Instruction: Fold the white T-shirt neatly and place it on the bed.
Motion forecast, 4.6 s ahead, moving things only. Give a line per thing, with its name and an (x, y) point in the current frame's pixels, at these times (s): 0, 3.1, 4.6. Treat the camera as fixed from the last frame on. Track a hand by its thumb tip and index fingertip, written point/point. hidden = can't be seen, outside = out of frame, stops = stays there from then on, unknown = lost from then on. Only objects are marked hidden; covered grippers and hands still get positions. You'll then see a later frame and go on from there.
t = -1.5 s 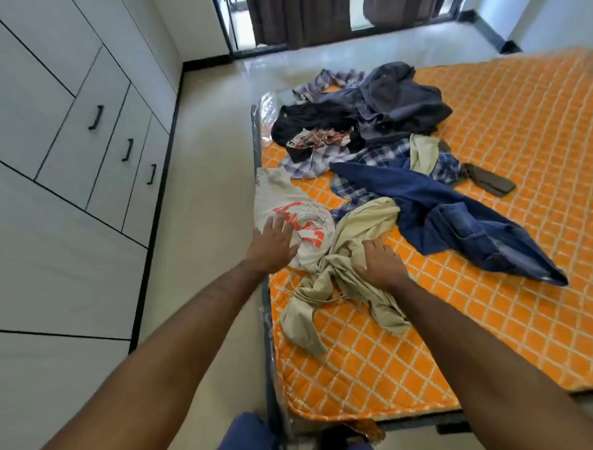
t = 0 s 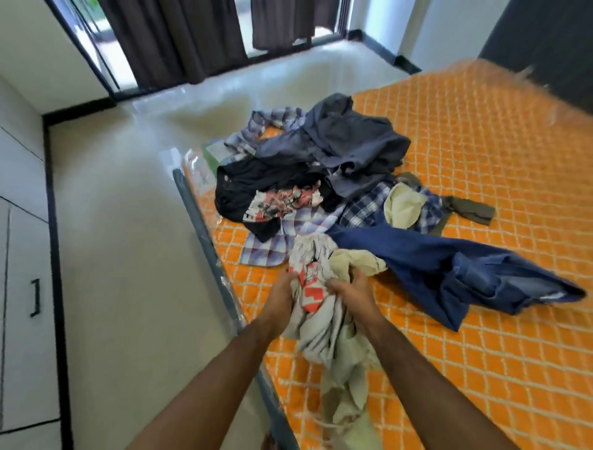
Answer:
white printed T-shirt: (312, 288) (428, 168) (340, 145)
khaki trousers: (352, 348) (470, 138) (470, 138)
blue jeans: (459, 269) (509, 205) (481, 193)
left hand: (300, 272)/(307, 265) (421, 165)/(423, 165) (324, 90)/(331, 85)
right hand: (328, 286)/(328, 267) (476, 206)/(491, 188) (368, 142)/(364, 139)

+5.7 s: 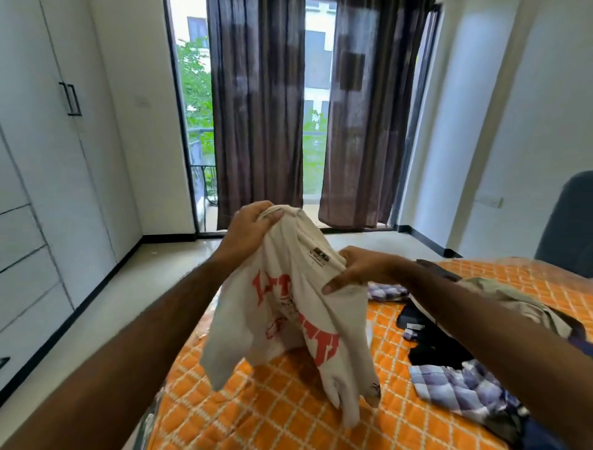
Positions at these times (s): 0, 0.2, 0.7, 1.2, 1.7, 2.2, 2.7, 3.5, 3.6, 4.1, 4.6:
white printed T-shirt: (292, 306) (285, 295) (311, 253) (314, 254) (306, 289) (294, 259) (300, 291) (349, 281) (351, 279) (333, 271) (371, 252)
left hand: (280, 209)/(280, 221) (252, 190)/(252, 201) (233, 146)/(225, 138) (192, 81)/(189, 107) (213, 181)/(204, 184) (217, 159)/(208, 173) (284, 163)/(295, 166) (284, 231)/(279, 236) (271, 227)/(268, 239) (247, 144)/(224, 160) (248, 75)/(249, 111)
right hand: (323, 287)/(322, 278) (337, 238)/(353, 251) (378, 117)/(378, 135) (427, 157)/(412, 174) (367, 181)/(372, 191) (360, 175)/(363, 191) (309, 170)/(308, 194) (355, 120)/(349, 122) (361, 120)/(357, 126) (430, 112)/(417, 125) (516, 74)/(485, 101)

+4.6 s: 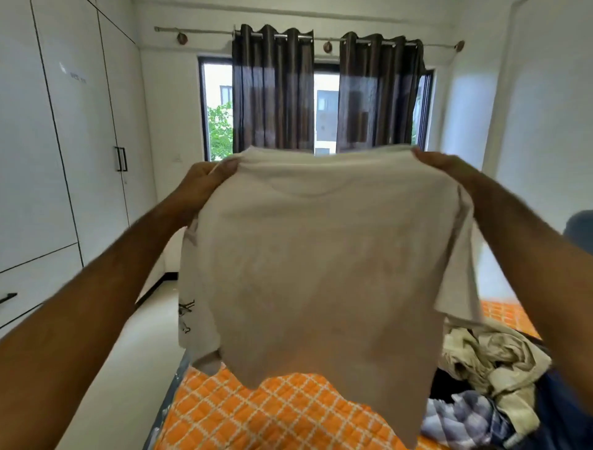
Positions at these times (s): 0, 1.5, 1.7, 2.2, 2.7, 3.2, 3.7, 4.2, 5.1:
white printed T-shirt: (324, 274) (315, 401) (311, 410) (307, 413) (315, 402) (311, 424) (318, 409) (315, 409) (313, 432)
left hand: (237, 160)/(239, 179) (228, 440)/(213, 435) (201, 448)/(173, 448) outside outside/(223, 449) outside (235, 403)/(215, 395) outside/(202, 438) (202, 444)/outside
right hand: (414, 151)/(398, 169) outside outside outside outside/(416, 448) outside (419, 447)/(425, 431) outside outside

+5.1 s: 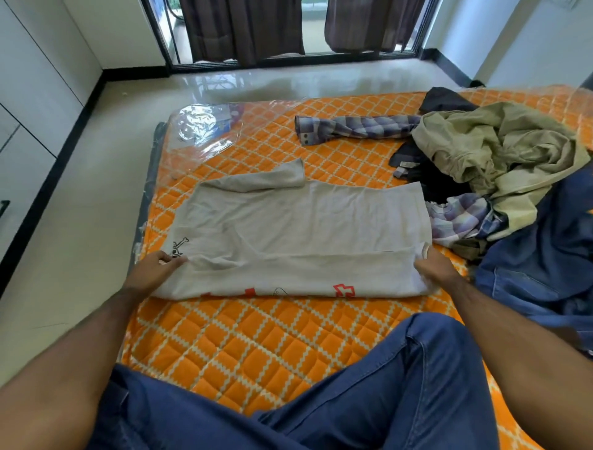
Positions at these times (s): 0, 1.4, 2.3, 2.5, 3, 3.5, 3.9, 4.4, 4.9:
white printed T-shirt: (301, 239) (303, 231) (297, 231) (305, 230) (311, 228) (306, 230) (308, 234) stops
left hand: (186, 257)/(175, 267) (199, 244)/(174, 238) (165, 254)/(158, 259) (182, 235)/(181, 225) (206, 231)/(193, 218) (203, 240)/(205, 238) (205, 273)/(212, 244) (190, 239)/(177, 240) (172, 234)/(168, 235)
right hand: (413, 262)/(419, 262) (264, 239)/(269, 240) (247, 215)/(250, 213) (244, 220)/(253, 214) (245, 212)/(238, 206) (253, 251)/(257, 255) (268, 259)/(257, 255) (250, 235)/(267, 238) (266, 225)/(271, 229)

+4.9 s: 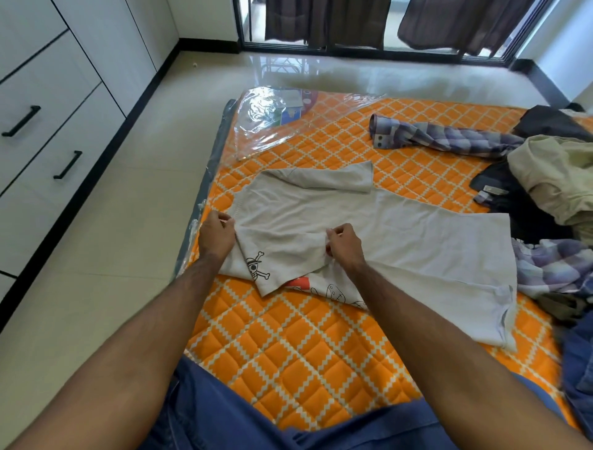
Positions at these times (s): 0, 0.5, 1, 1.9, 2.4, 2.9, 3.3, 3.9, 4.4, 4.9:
white printed T-shirt: (375, 251) (376, 253) (380, 246) (365, 254) (367, 253) (368, 259) (357, 260) (370, 258) (365, 250) (369, 252)
left hand: (232, 219)/(227, 219) (243, 232)/(237, 220) (264, 221)/(266, 211) (337, 159)/(351, 141) (344, 182)/(341, 169) (316, 179)/(319, 181) (300, 222)/(307, 214) (280, 214)/(285, 210) (285, 228)/(285, 202) (296, 186)/(292, 206)
right hand: (328, 229)/(332, 234) (314, 252)/(323, 239) (343, 237)/(343, 235) (429, 213)/(441, 208) (462, 230)/(472, 220) (499, 262)/(470, 246) (470, 284)/(456, 270) (292, 236)/(294, 207) (300, 206)/(300, 202) (300, 207)/(303, 197)

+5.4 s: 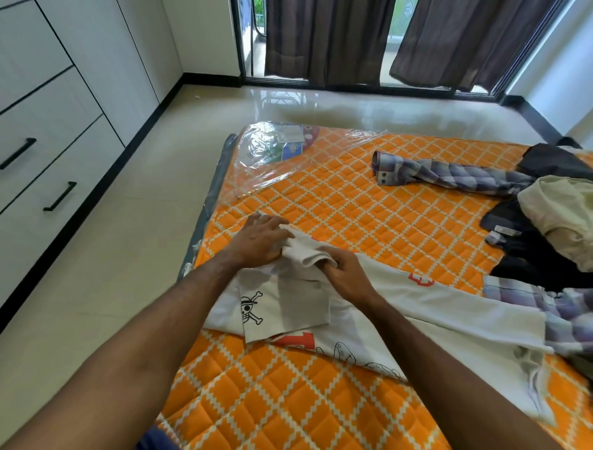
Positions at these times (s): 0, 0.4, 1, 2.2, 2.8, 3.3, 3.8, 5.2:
white printed T-shirt: (385, 302) (388, 302) (365, 314) (366, 315) (368, 310) (374, 314) (351, 308) (382, 318)
left hand: (284, 252)/(293, 237) (270, 248)/(278, 246) (275, 248)/(261, 256) (266, 257)/(256, 260) (300, 266)/(305, 246) (307, 275)/(304, 247) (446, 358)/(437, 325) (547, 379)/(512, 345)
right hand: (314, 258)/(305, 260) (328, 240)/(334, 267) (335, 260)/(331, 257) (330, 278)/(335, 268) (296, 276)/(300, 257) (337, 305)/(344, 272) (503, 345)/(519, 329) (539, 405)/(525, 387)

